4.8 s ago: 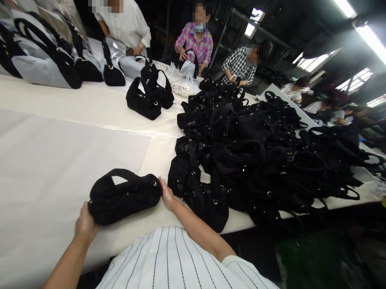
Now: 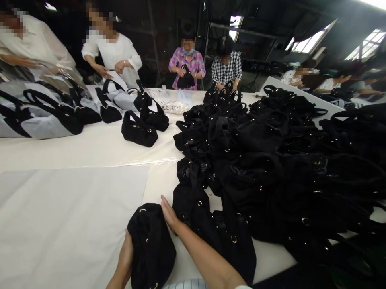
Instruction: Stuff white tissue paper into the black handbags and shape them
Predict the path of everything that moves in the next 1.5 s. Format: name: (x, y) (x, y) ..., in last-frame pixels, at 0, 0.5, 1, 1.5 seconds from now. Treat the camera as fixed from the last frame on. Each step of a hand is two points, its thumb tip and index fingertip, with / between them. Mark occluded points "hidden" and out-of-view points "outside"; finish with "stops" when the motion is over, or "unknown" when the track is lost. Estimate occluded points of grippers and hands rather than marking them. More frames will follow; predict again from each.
black handbag with gold rings: (151, 245) (151, 250) (152, 252) (151, 254)
left hand: (131, 227)/(140, 227) (143, 231)/(144, 230) (141, 232)/(144, 234) (147, 254)/(135, 239)
right hand: (161, 203)/(157, 199) (155, 203)/(158, 211) (164, 204)/(160, 205) (152, 261)/(155, 240)

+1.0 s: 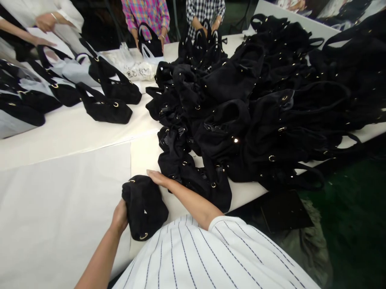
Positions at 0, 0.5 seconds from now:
left hand: (130, 196)/(135, 197) (139, 209)/(128, 201)
right hand: (147, 172)/(145, 173) (143, 212)/(143, 198)

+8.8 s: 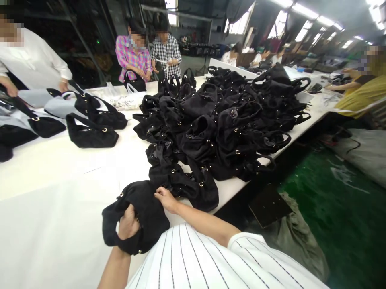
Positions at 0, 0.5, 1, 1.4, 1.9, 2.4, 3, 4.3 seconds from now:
black handbag with gold rings: (138, 215) (140, 217) (145, 214) (138, 215) (141, 213) (146, 209) (145, 213) (147, 210)
right hand: (155, 194)/(157, 195) (155, 189)/(147, 200) (156, 197)/(154, 192) (155, 194)/(155, 192) (147, 190)/(144, 192) (156, 193)/(151, 199) (159, 200)/(158, 197) (150, 200)/(142, 203)

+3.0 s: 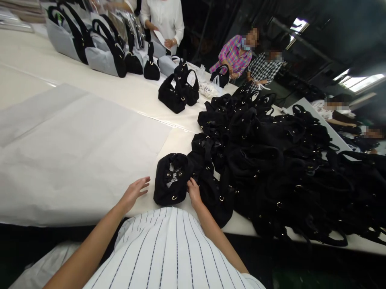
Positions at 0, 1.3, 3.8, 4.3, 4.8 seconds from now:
left hand: (146, 178)/(150, 178) (174, 178)/(169, 173) (167, 188)/(163, 183) (167, 188)/(164, 184) (170, 185)/(167, 181)
right hand: (188, 180)/(186, 177) (182, 174)/(176, 171) (175, 174)/(176, 173) (180, 171)/(179, 174) (173, 180)/(173, 180)

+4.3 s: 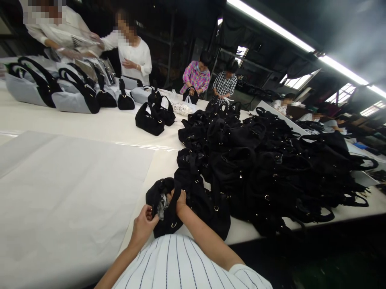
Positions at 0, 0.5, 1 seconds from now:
right hand: (168, 192)/(168, 195) (162, 203)/(163, 204) (157, 206)/(161, 205)

